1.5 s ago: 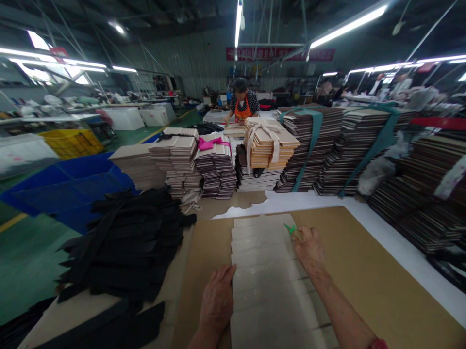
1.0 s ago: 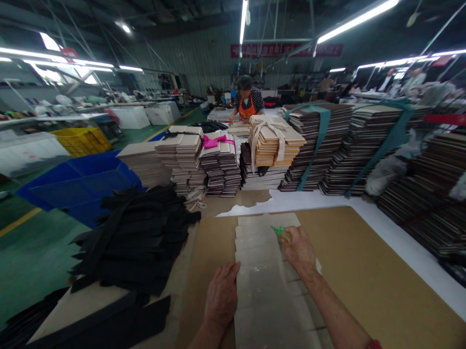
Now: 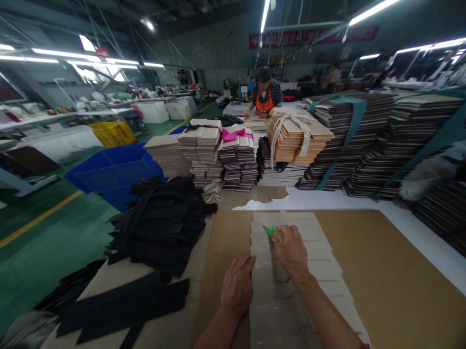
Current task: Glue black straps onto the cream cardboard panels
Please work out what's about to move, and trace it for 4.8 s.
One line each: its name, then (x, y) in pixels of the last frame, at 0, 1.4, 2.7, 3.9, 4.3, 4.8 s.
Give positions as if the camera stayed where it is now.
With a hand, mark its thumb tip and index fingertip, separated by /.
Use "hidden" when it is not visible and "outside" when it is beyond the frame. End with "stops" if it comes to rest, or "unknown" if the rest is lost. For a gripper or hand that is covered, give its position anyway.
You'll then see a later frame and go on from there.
glue bottle with green nozzle: (276, 235) (273, 223) (287, 224) (321, 224) (326, 224) (309, 224)
right hand: (279, 238)/(279, 232) (274, 225)/(274, 221) (287, 226)/(287, 221) (320, 226)/(321, 220) (324, 225)/(326, 220) (310, 226)/(310, 220)

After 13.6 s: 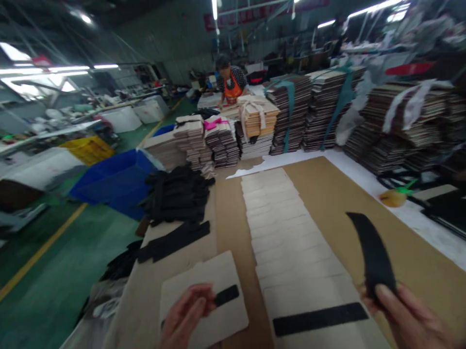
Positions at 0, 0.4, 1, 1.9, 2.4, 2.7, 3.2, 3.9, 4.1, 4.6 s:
black strap: hidden hidden hidden (176, 330) (189, 312) (191, 312) (195, 308) (192, 299) (198, 294) (200, 289)
left hand: (203, 296)/(209, 285) outside outside outside outside/(168, 325) outside/(169, 323) outside/(170, 323) outside/(168, 323) (155, 348)/(168, 323) (155, 346)/(168, 322)

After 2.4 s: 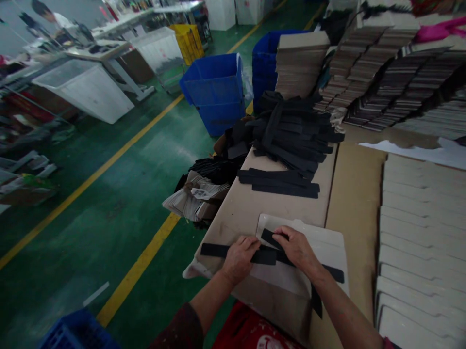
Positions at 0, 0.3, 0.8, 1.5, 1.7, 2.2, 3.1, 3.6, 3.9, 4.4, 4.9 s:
black strap: (302, 260) (295, 257) (295, 254) (293, 244) (298, 244) (297, 240) (298, 241) (296, 240) (294, 244) stops
bunch of black straps: (239, 253) (240, 254) (239, 254) (235, 252) (235, 251) (234, 250) (241, 254) (242, 252) (241, 253) (276, 263) (277, 262)
left hand: (251, 255)/(262, 245) (251, 256)/(261, 243) (252, 255)/(262, 244) (247, 254)/(261, 243) (249, 252)/(261, 242) (249, 250)/(260, 241) (262, 250)/(274, 235) (259, 253)/(270, 234) (261, 254)/(268, 236) (291, 265)/(292, 284) (287, 259)/(290, 268)
right hand: (276, 235)/(272, 237) (269, 232)/(266, 234) (270, 231)/(268, 230) (315, 257)/(310, 250) (342, 258)/(341, 256) (339, 248)/(344, 250) (327, 262)/(299, 240) (347, 273)/(328, 249) (339, 273)/(329, 258) (283, 257)/(281, 248) (286, 257)/(282, 245)

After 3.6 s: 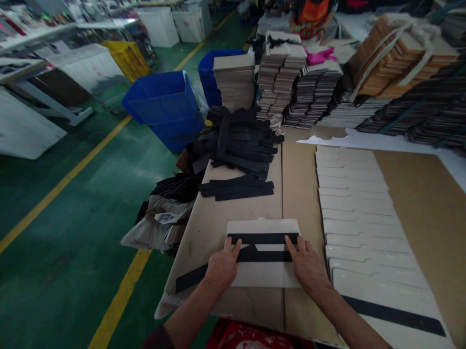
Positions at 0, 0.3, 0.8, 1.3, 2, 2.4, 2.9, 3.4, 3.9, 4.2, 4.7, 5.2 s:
black strap: hidden hidden hidden hidden (284, 253) (260, 232) (258, 232) (260, 232) (260, 233) (260, 233) (260, 234) (264, 227)
bunch of black straps: (215, 268) (212, 269) (242, 268) (244, 266) (237, 267) (221, 257) (220, 257) (219, 257) (219, 257) (219, 257) (220, 257) (223, 255)
left hand: (232, 262)/(239, 240) (232, 264)/(237, 243) (254, 265)/(260, 282) (252, 260)/(258, 267) (248, 274)/(249, 287) (225, 257)/(233, 240) (229, 253)/(234, 238) (227, 256)/(235, 240) stops
right hand: (305, 254)/(290, 237) (296, 256)/(289, 245) (245, 260)/(246, 251) (249, 259)/(247, 248) (271, 222)/(274, 221) (239, 225)/(237, 227) (238, 226)/(237, 225) (238, 226)/(237, 226) (237, 226)/(237, 226) (237, 227)/(237, 227) (236, 226)/(236, 226) (290, 227)/(288, 224)

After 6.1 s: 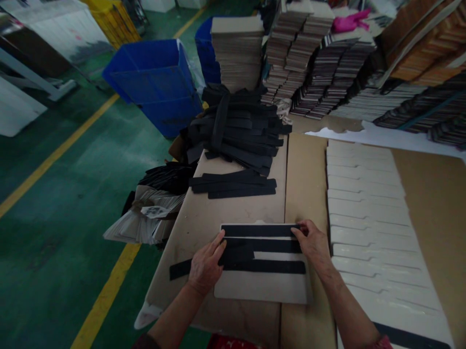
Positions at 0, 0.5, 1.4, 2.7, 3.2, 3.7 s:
cream panel with black back: (262, 269) (262, 269) (265, 270) (248, 321) outside (172, 346)
black strap: (263, 245) (263, 245) (263, 245) (255, 258) hidden hidden
bunch of black straps: (212, 262) (201, 267) (209, 258) (208, 314) (158, 316) (86, 319)
left hand: (213, 261)/(227, 243) (219, 257)/(229, 234) (221, 256)/(230, 233) (211, 337)/(215, 292) unknown
right hand: (295, 228)/(298, 225) (290, 240)/(275, 226) (307, 250)/(295, 235) outside outside (250, 303)/(237, 280)

